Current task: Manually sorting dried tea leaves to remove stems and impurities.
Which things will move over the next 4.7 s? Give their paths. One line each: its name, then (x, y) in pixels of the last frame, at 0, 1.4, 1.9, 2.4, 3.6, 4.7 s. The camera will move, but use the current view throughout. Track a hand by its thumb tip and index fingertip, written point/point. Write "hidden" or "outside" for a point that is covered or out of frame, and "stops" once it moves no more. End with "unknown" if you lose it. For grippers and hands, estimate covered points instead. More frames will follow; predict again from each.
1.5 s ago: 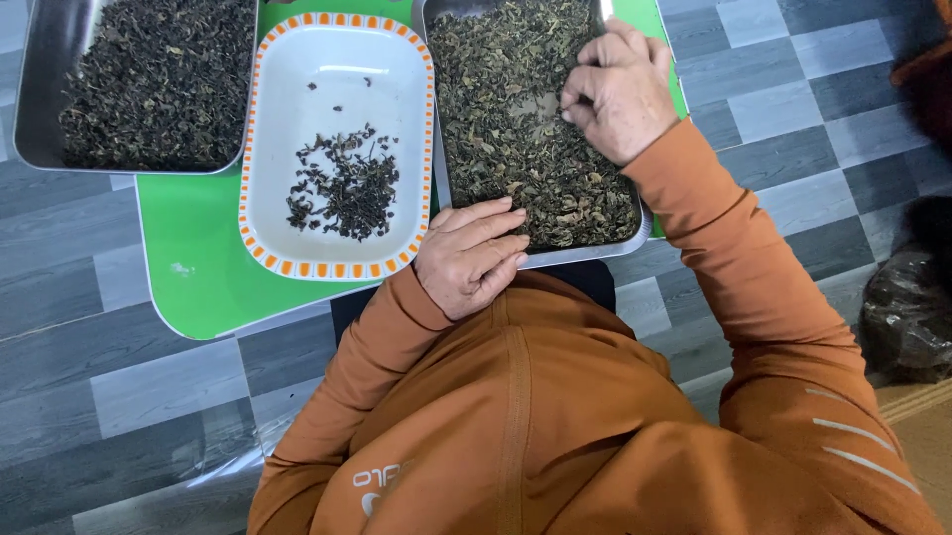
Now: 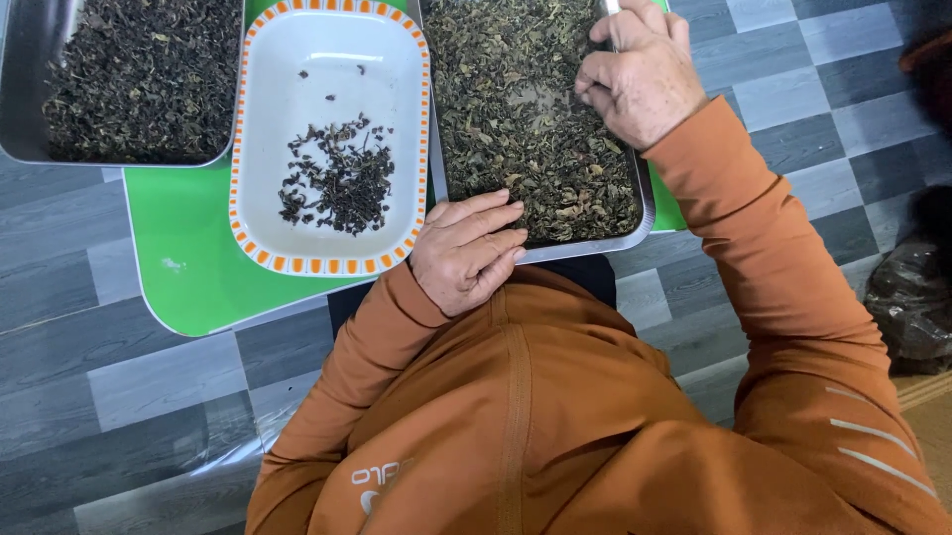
right hand: (594, 89)/(586, 85) (544, 106)/(511, 107) (546, 94)/(510, 95) (544, 69)/(530, 75) (511, 76)/(510, 77) (438, 100)/(426, 95)

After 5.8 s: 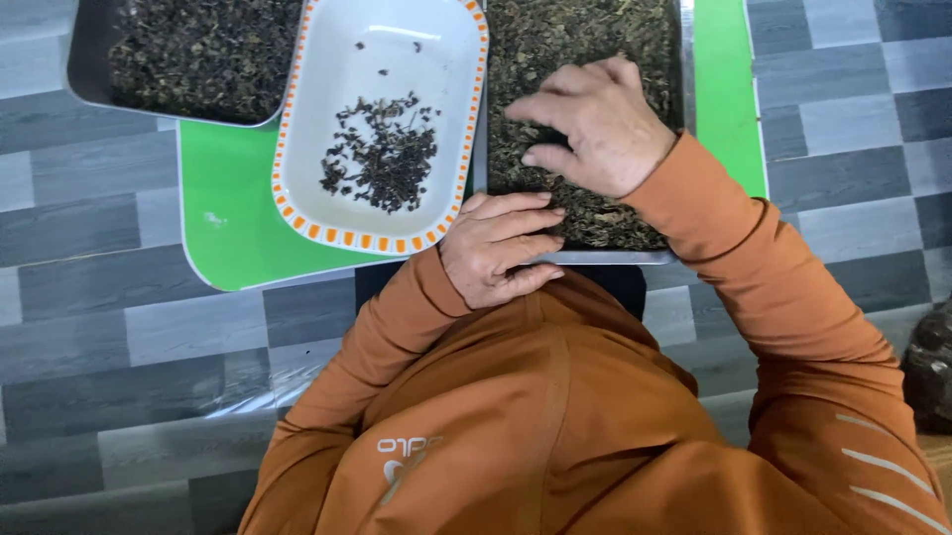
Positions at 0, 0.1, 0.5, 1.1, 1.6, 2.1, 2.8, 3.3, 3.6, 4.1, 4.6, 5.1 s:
small dark tea fragment: hidden hidden hidden hidden hidden hidden hidden hidden (600, 121) (616, 99) (607, 82) (599, 88)
right hand: (534, 152)/(519, 115) (540, 147)/(525, 125) (615, 87)/(614, 84) (658, 74)/(627, 77) (596, 89)/(579, 87) (585, 97)/(578, 91) (646, 75)/(623, 58) (616, 116)/(596, 107) (609, 115)/(602, 111) (623, 95)/(625, 89) (619, 78)/(599, 63) (609, 95)/(581, 74)

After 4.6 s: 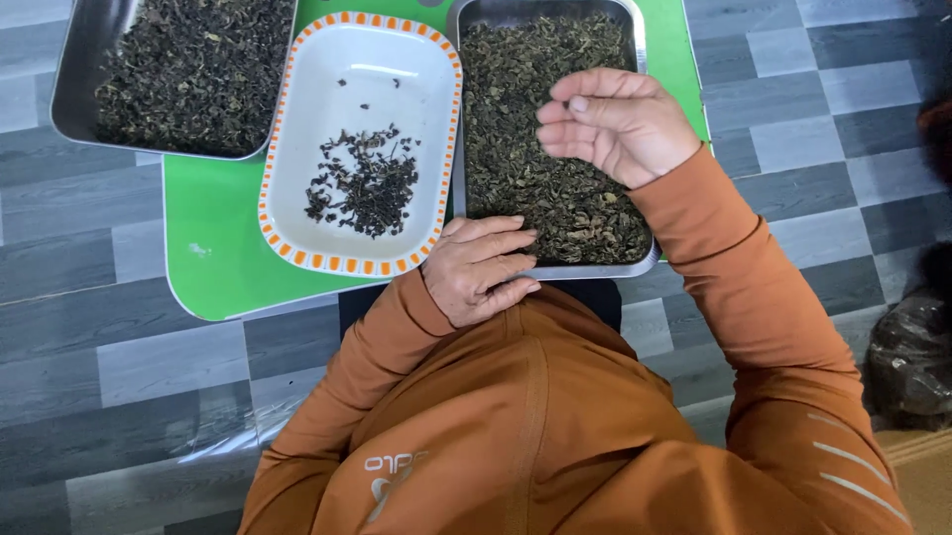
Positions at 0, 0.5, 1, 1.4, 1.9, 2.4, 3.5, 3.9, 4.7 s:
small dark tea fragment: (567, 106) (560, 111) (366, 145) hidden hidden hidden hidden hidden hidden
left hand: (535, 281)/(531, 263) (534, 280)/(530, 263) (535, 280)/(530, 262) (533, 281)/(529, 263) (535, 278)/(535, 261) (548, 177)/(548, 135) (550, 169)/(556, 138) (502, 137)/(514, 132) (510, 231)/(536, 219)
right hand: (577, 102)/(558, 89) (569, 117)/(542, 99) (401, 134)/(376, 140) (495, 168)/(495, 164) (583, 145)/(575, 148) (601, 169)/(603, 154) (600, 181)/(600, 159) (610, 190)/(604, 165) (624, 152)/(620, 141)

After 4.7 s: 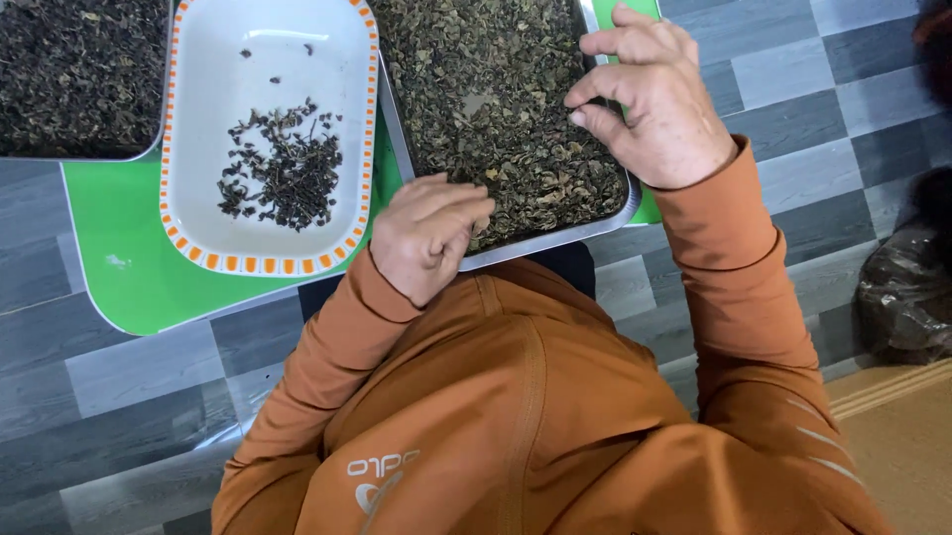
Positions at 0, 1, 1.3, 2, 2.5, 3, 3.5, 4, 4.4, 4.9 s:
steel tray of green tea leaves: (498, 113) (494, 106) (486, 104) (486, 104) (486, 104) (486, 104) (486, 104) (513, 95) (504, 94) (503, 101)
small dark tea fragment: hidden hidden hidden (484, 137) (451, 97) (279, 118) hidden hidden hidden hidden
left hand: (461, 219)/(487, 206) (464, 230)/(485, 220) (462, 235)/(483, 224) (460, 237)/(481, 227) (461, 238)/(481, 229) (467, 239)/(487, 228) (471, 242)/(490, 230) (507, 197)/(491, 144) (529, 196)/(494, 149) (441, 128)/(444, 105)
right hand: (582, 120)/(577, 108) (470, 140)/(428, 125) (507, 124)/(497, 125) (500, 133)/(487, 125) (457, 98)/(460, 105) (282, 105)/(296, 109) (480, 137)/(470, 130) (562, 75)/(549, 83) (514, 97)/(504, 91) (531, 93)/(525, 96)

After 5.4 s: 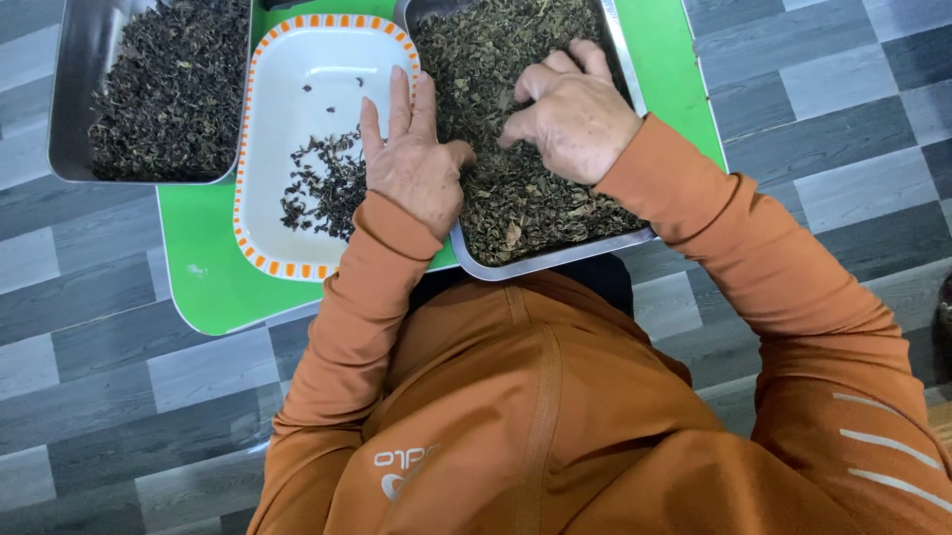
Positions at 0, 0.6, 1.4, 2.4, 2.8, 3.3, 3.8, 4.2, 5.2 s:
left hand: (461, 164)/(463, 155) (471, 251)/(488, 250) (470, 259)/(490, 256) (462, 280)/(475, 278) (498, 229)/(508, 193) (499, 179)/(508, 152) (495, 169)/(492, 126) (527, 193)/(511, 159) (524, 203)/(509, 162)
right hand: (538, 131)/(511, 143) (513, 139)/(500, 150) (546, 91)/(517, 97) (554, 108)/(544, 118) (581, 129)/(565, 135) (623, 134)/(580, 143) (573, 116)/(533, 117) (608, 69)/(575, 71) (586, 89)/(571, 84)

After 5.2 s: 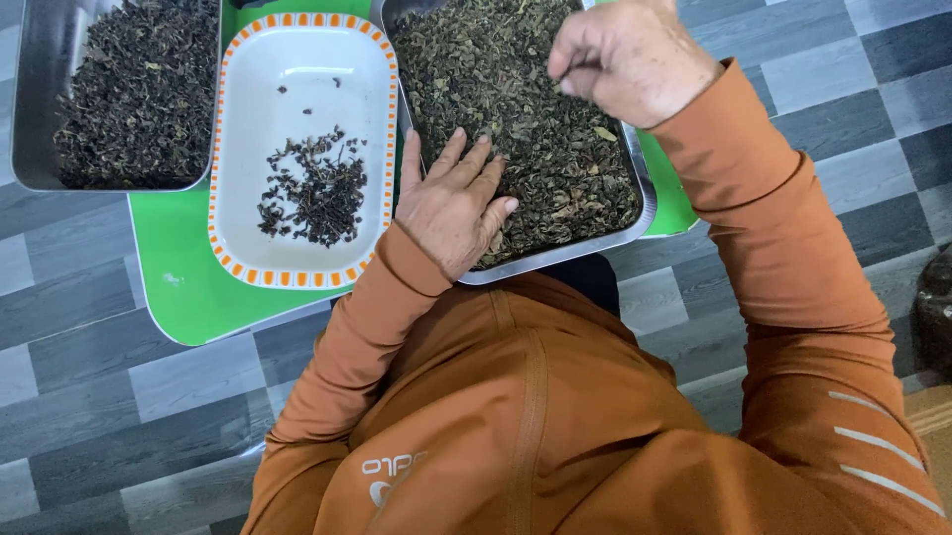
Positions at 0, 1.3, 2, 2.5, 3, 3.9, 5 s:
small curled tea leaf piece: hidden hidden (539, 56) (531, 50) (354, 137) hidden hidden
small dark tea fragment: hidden hidden hidden hidden hidden (421, 108) (366, 181)
right hand: (573, 82)/(557, 76) (539, 80)/(534, 82) (550, 59)/(541, 49) (547, 56)/(535, 47) (373, 137)/(358, 133) (430, 107)/(425, 105) (385, 150)/(368, 180)

